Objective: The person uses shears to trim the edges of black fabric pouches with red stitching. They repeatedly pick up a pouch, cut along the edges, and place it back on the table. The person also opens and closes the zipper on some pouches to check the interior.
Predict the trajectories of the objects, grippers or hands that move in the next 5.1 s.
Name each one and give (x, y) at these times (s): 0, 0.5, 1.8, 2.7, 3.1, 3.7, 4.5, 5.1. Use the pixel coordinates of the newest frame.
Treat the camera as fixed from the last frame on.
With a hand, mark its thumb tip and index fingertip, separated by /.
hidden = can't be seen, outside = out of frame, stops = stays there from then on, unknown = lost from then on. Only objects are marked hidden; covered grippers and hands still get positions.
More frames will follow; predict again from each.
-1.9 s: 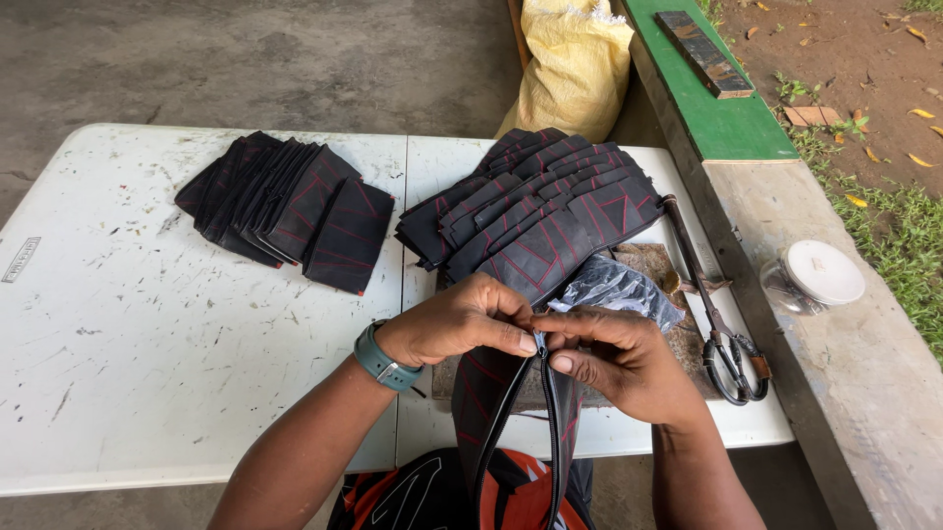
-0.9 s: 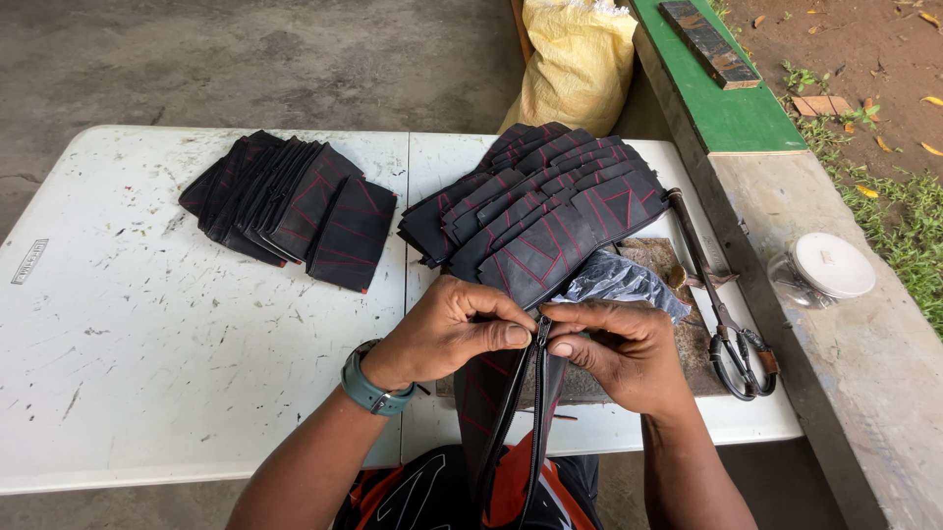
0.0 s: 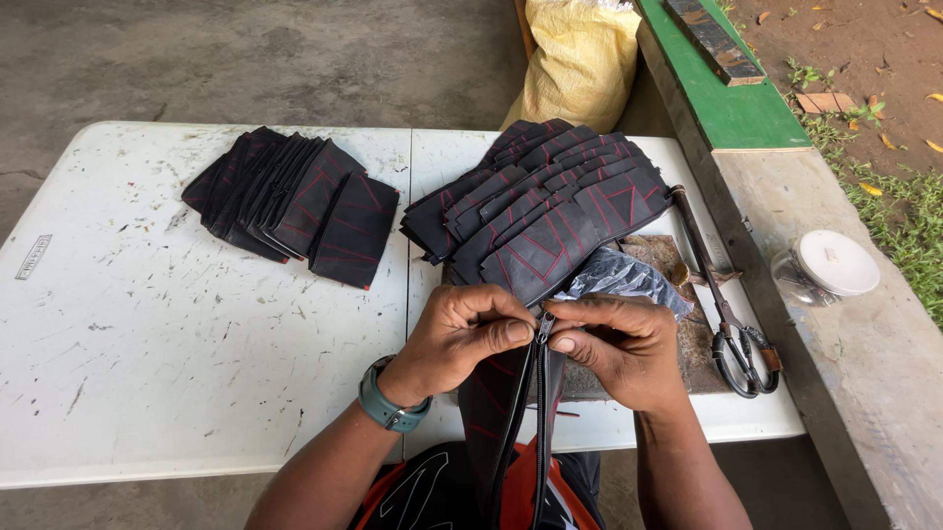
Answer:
black zippered pouch with red stitching: (507, 409) (509, 410) (509, 418) (500, 417) (491, 323) (504, 346) (523, 321) (557, 354)
left hand: (525, 333)/(532, 329) (527, 338)/(533, 339) (527, 340)/(533, 342) (516, 329)/(531, 338) (470, 228)/(470, 240) (500, 259)/(505, 271) (497, 259)/(495, 243) (537, 328)/(557, 256)
right hand: (557, 344)/(556, 306) (561, 353)/(555, 316) (556, 351)/(555, 334) (553, 387)/(565, 386) (550, 347)/(580, 320) (556, 327)/(582, 298) (582, 281)/(604, 279) (575, 302)/(595, 298)

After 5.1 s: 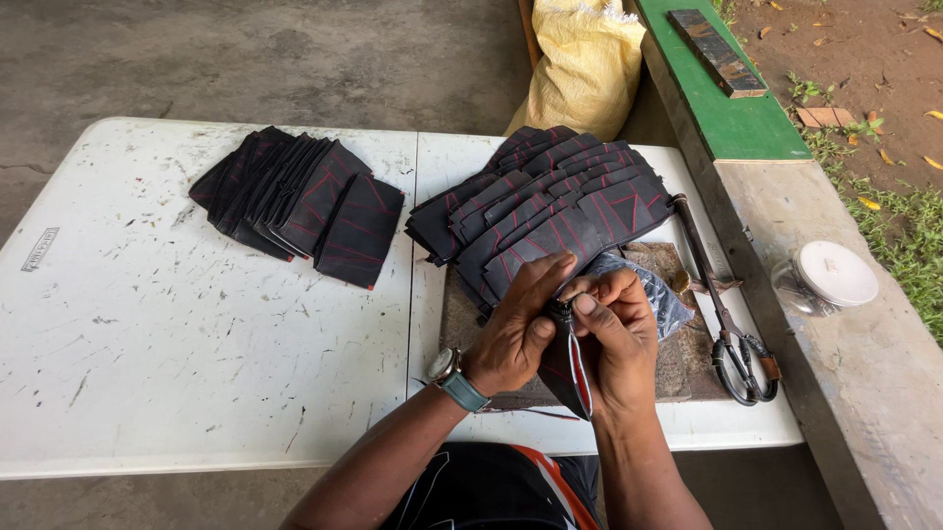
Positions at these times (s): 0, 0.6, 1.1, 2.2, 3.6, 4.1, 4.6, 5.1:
black zippered pouch with red stitching: (564, 353) (520, 306) (506, 325) (544, 286) (477, 280) (502, 305) (548, 325) (569, 330)
left hand: (545, 327)/(566, 257) (539, 318)/(537, 285) (509, 315)/(513, 292) (562, 351)/(549, 295) (389, 238)/(395, 232) (417, 273)/(419, 269) (455, 290)/(464, 299) (459, 295)/(447, 261)
right hand: (583, 303)/(603, 299) (592, 289)/(590, 272) (538, 311)/(544, 299) (565, 289)/(567, 251) (560, 341)/(564, 324) (565, 342)/(569, 347) (611, 343)/(600, 323) (601, 354)/(591, 336)

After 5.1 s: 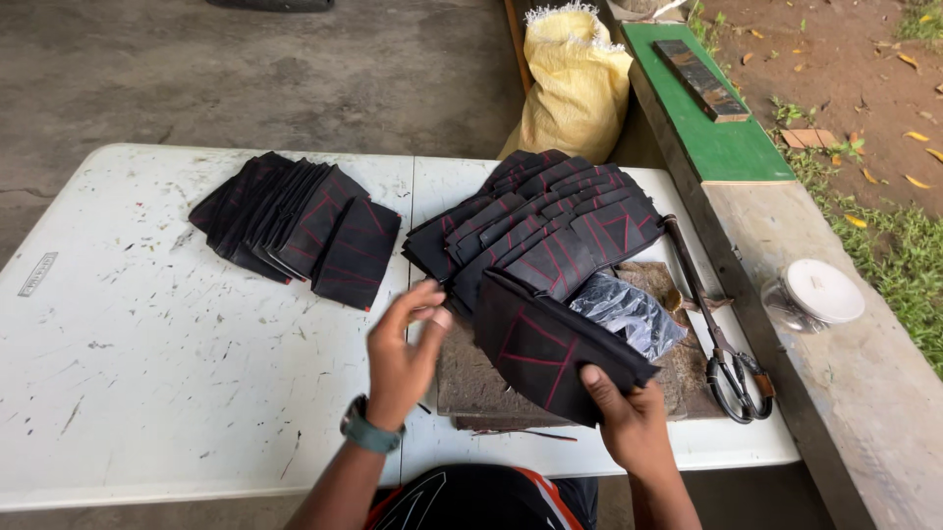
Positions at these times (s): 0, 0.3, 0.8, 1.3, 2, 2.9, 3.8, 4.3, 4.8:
black zippered pouch with red stitching: (557, 347) (545, 364) (518, 377) (519, 367) (500, 364) (489, 370) (532, 376) (519, 415) (520, 416)
left hand: (449, 314)/(437, 281) (584, 456)/(568, 345) (544, 406)/(534, 354) (531, 401)/(523, 379) (510, 380)/(499, 368) (504, 351)/(496, 358) (494, 369)/(500, 347) (511, 379)/(503, 348) (513, 389)/(510, 354)
right hand: (588, 371)/(578, 354) (543, 451)/(546, 400) (568, 383)/(560, 372) (541, 386)/(543, 375) (513, 379)/(519, 377) (497, 376)/(502, 373) (525, 352)/(535, 350) (517, 379)/(523, 354) (519, 387)/(527, 371)

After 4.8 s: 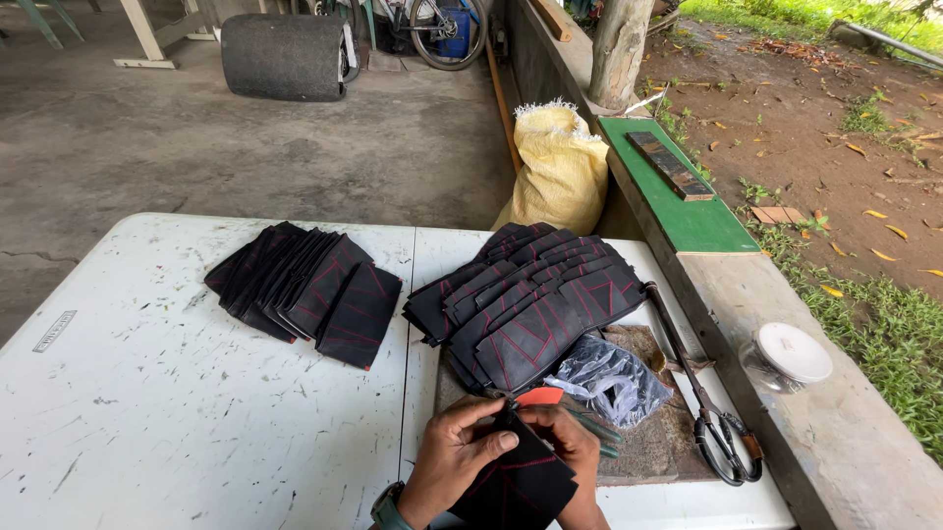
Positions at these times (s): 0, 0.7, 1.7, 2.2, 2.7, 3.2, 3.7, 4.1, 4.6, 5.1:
black zippered pouch with red stitching: (516, 464) (493, 417) (475, 322) (472, 335) (467, 334) (465, 337) (493, 331) (527, 330) (528, 332) (506, 318)
left hand: (509, 435)/(506, 401) (467, 378)/(464, 364) (401, 343)/(400, 342) (397, 347)/(394, 331) (393, 347)/(388, 339) (394, 348)/(391, 343) (423, 327)/(421, 304) (486, 326)/(482, 313) (488, 326)/(480, 317) (440, 302)/(436, 299)
right hand: (514, 434)/(522, 419) (547, 402)/(540, 394) (537, 376)/(540, 359) (540, 375)/(538, 370) (536, 371)/(535, 369) (526, 373)/(527, 371) (538, 375)/(528, 373) (544, 377)/(527, 366) (541, 378)/(528, 370) (546, 373)/(538, 375)

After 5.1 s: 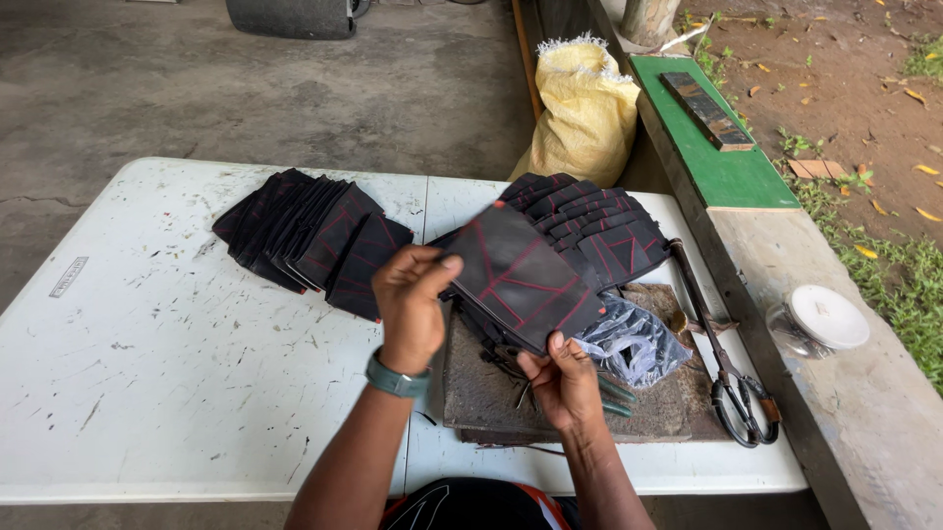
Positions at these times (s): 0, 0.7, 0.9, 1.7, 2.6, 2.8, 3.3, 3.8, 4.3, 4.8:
black zippered pouch with red stitching: (519, 280) (541, 287) (541, 287) (472, 279) (503, 346) (507, 349) (499, 360) (489, 367) stops
green-handled pliers: (604, 392) (604, 392) (604, 392) (565, 381) (644, 367) (595, 356) (578, 370) (577, 367) (571, 364) (580, 373)
left hand: (450, 262)/(445, 259) (486, 286)/(481, 275) (488, 285)/(484, 274) (445, 278)/(434, 251) (490, 349)/(494, 313) (491, 356)/(506, 317) (486, 365)/(512, 320) (483, 371)/(521, 324) stops
right hand: (559, 336)/(550, 338) (568, 337)/(551, 329) (571, 338)/(553, 331) (560, 406)/(574, 372) (650, 413)/(626, 376) (627, 400)/(618, 351) (612, 401)/(606, 383) (610, 414)/(592, 366) (608, 407)/(596, 375) (612, 413)/(604, 387)

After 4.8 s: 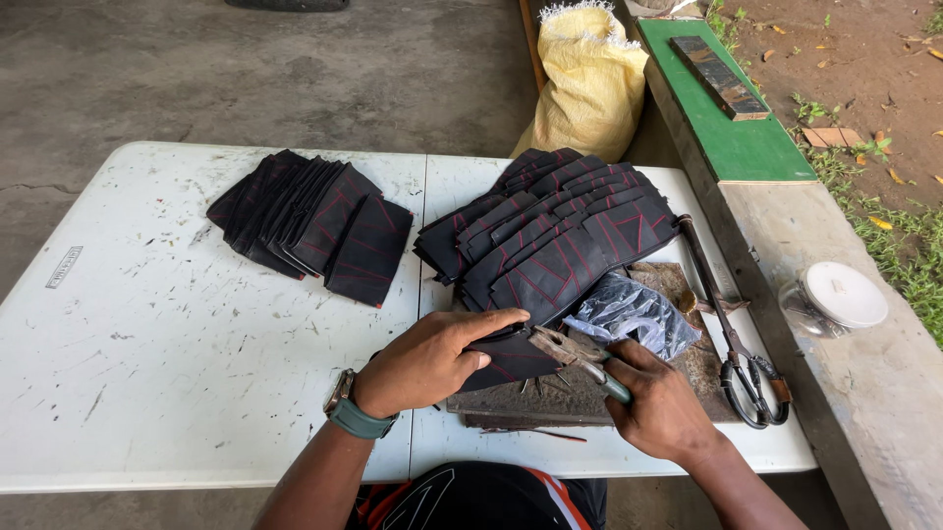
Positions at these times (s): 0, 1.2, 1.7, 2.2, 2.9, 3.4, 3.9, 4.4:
black zippered pouch with red stitching: (494, 358) (416, 252) (419, 249) (438, 250) (443, 249) (416, 252) (470, 296) (461, 281)
green-handled pliers: (584, 359) (605, 354) (552, 362) (551, 364) (545, 370) (532, 377) (578, 378) (578, 378)
left hand: (487, 361)/(525, 307) (441, 282)/(432, 251) (448, 285)/(435, 258) (458, 288)/(447, 261) (463, 283)/(451, 259) (432, 273)/(414, 247) (468, 318)/(468, 295) (463, 297)/(458, 272)
right hand: (616, 399)/(607, 373) (619, 411)/(595, 377) (578, 418)/(548, 370) (578, 416)/(567, 400) (573, 423)/(545, 402) (564, 432)/(544, 404) (710, 374)/(713, 351) (743, 388)/(763, 383)

